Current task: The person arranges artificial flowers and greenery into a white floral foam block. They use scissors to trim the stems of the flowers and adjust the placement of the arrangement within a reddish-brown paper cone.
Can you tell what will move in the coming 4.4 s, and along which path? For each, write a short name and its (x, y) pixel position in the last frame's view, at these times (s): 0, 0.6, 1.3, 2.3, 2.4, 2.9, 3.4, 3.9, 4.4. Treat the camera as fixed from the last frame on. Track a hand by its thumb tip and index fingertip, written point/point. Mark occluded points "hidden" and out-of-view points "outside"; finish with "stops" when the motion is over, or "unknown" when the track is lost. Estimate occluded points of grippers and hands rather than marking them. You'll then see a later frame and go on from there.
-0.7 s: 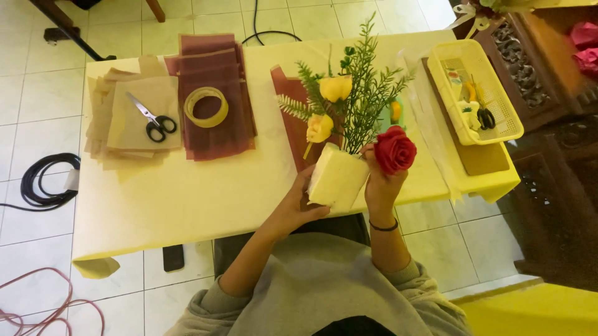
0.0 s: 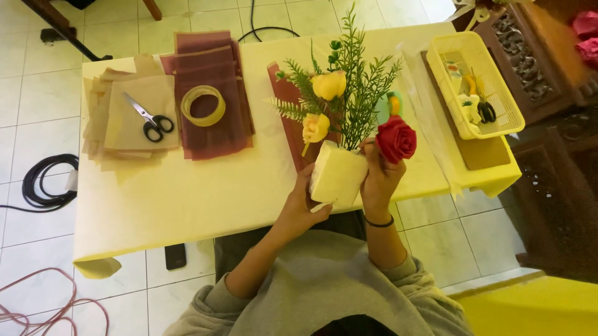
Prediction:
white foam block with yellow flowers and greenery: (340, 138) (343, 136) (355, 132) (330, 141) (327, 143) (322, 149) (316, 148) (331, 153) (321, 164)
red artificial rose: (395, 141) (402, 140) (420, 146) (390, 169) (383, 163) (385, 159) (366, 169) (439, 151) (463, 203)
left hand: (331, 209)/(314, 162) (328, 203)/(312, 162) (325, 200)/(312, 163) (336, 193)/(316, 156) (330, 186)/(311, 160) (327, 198)/(313, 163) (320, 191)/(307, 170) (330, 196)/(317, 171) (326, 203)/(317, 182)
right hand: (367, 143)/(364, 148) (371, 142)/(367, 149) (385, 144)/(386, 147) (355, 161)/(365, 154) (350, 164)/(365, 146) (354, 161)/(357, 161) (352, 164)/(352, 161) (416, 140)/(443, 114) (437, 168)/(425, 163)

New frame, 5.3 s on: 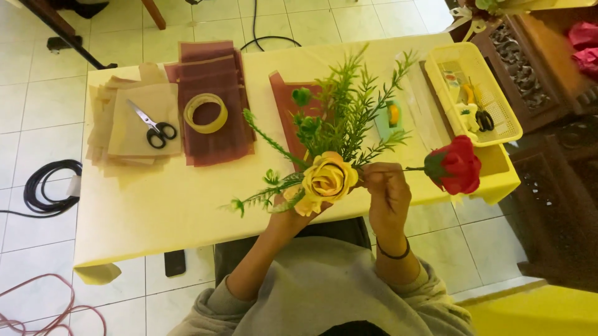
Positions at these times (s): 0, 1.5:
red artificial rose: (450, 167) (437, 163)
left hand: (328, 213)/(322, 192) (331, 212)/(317, 176)
right hand: (383, 172)/(370, 173) (365, 168)/(361, 168)

